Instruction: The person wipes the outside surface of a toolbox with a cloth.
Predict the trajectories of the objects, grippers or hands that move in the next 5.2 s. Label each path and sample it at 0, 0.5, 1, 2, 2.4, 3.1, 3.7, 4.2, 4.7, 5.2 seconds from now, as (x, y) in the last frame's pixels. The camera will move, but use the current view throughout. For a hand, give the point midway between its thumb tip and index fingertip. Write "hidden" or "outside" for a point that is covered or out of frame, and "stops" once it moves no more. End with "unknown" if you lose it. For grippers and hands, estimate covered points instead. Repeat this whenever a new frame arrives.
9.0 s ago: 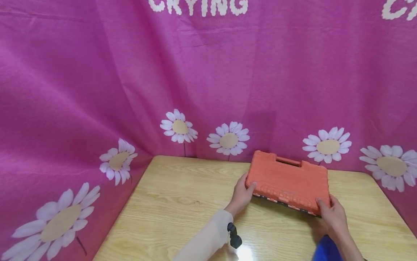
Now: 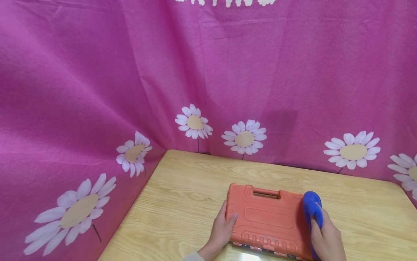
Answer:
blue cloth with black trim: (313, 217) (297, 205) (277, 199) (252, 196) (251, 197) (251, 205) (254, 213) (256, 220) (261, 222) (267, 225)
right hand: (312, 207) (286, 193) (264, 188) (234, 196) (235, 198) (236, 209) (238, 220) (240, 228) unknown

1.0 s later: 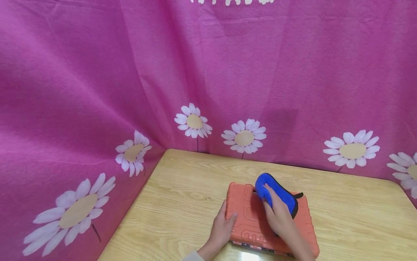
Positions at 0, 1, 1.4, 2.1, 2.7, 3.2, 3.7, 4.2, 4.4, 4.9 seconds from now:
blue cloth with black trim: (276, 198) (252, 195) (250, 196) (251, 204) (254, 213) (256, 219) (261, 222) (266, 224) (269, 223) (272, 215)
right hand: (264, 188) (234, 195) (235, 197) (235, 208) (238, 219) (240, 227) unknown

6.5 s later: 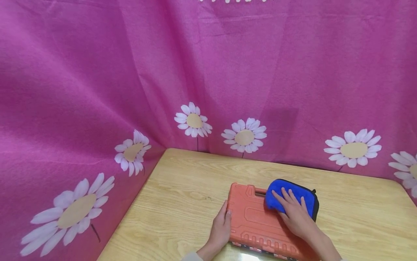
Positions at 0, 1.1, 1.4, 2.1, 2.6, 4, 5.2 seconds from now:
blue cloth with black trim: (291, 201) (294, 207) (297, 213) (301, 230) (301, 234) (279, 195) (254, 185)
right hand: (274, 199) (276, 210) (277, 217) (279, 233) (278, 238) (268, 184) (241, 178)

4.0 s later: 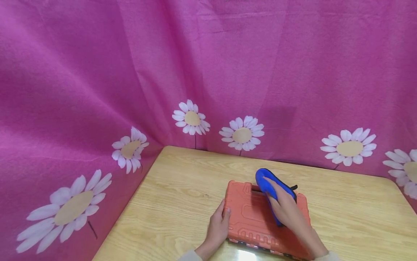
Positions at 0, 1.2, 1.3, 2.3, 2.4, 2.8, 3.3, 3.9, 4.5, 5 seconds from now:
blue cloth with black trim: (276, 193) (251, 183) (251, 183) (259, 183) (260, 183) (266, 184) (278, 185) (284, 189) (293, 193) (301, 196)
right hand: (265, 182) (238, 175) (238, 177) (248, 178) (249, 178) (255, 181) (267, 183) (275, 181) (288, 183) (298, 183)

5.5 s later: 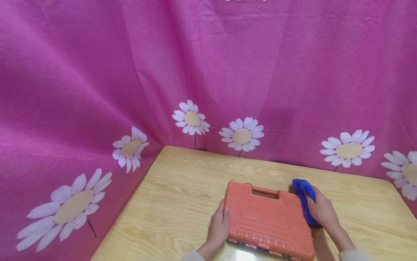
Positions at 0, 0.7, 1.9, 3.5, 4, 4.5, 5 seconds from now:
blue cloth with black trim: (306, 202) (311, 209) (315, 230) hidden (304, 223) (269, 220) (252, 234)
right hand: (305, 187) (309, 192) (313, 215) unknown

